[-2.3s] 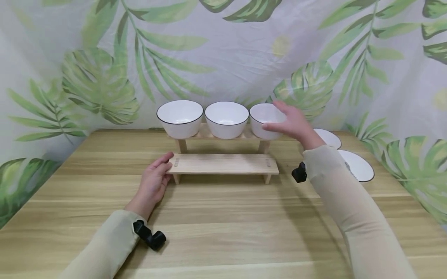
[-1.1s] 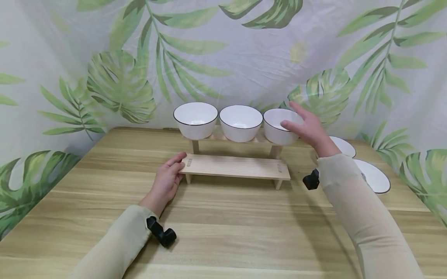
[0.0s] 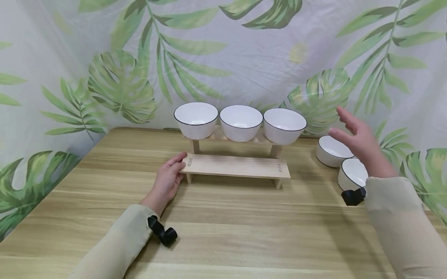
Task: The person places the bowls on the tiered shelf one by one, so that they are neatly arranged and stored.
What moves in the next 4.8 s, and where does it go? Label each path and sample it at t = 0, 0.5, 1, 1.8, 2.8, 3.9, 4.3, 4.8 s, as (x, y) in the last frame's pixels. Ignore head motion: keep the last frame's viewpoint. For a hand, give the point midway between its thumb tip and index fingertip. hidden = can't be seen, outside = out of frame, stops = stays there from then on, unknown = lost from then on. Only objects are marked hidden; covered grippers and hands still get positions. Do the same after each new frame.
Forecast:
white bowl with black rim: (356, 177) (356, 177) (356, 177) (356, 177) (361, 178) (357, 172) (357, 166) (351, 160)
right hand: (323, 118) (350, 136) (361, 150) (357, 168) (350, 172) (349, 169) (349, 161) (345, 153)

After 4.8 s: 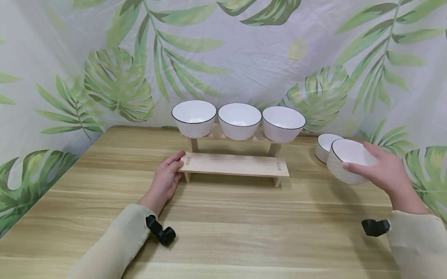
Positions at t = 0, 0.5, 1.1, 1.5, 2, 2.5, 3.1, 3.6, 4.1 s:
white bowl with black rim: (351, 161) (340, 158) (320, 160) (305, 164) (281, 164) (257, 166) (233, 165) (218, 165) (213, 165)
right hand: (344, 152) (331, 149) (310, 155) (295, 158) (272, 159) (249, 161) (224, 159) (211, 160) (204, 159)

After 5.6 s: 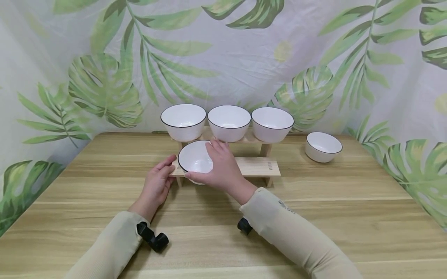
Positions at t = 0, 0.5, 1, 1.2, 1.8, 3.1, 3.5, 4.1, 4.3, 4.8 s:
right hand: (190, 159) (200, 157) (222, 151) (232, 149) (264, 134) (325, 119) (327, 122) (323, 130) (321, 134) (317, 139)

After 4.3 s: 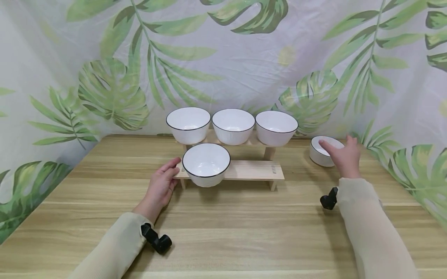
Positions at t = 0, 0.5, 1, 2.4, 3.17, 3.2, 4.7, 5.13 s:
white bowl with black rim: (325, 151) (325, 151) (326, 150) (323, 145) (328, 137) (328, 136) (315, 127) (298, 137)
right hand: (325, 137) (321, 143) (322, 145) (317, 141) (323, 133) (324, 132) (309, 122) (297, 131)

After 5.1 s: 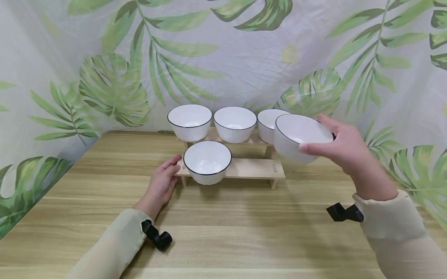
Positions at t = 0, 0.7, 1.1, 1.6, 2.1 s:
white bowl with black rim: (302, 138) (277, 158) (265, 164) (257, 167) hidden
right hand: (299, 130) (272, 150) (261, 158) (254, 161) unknown

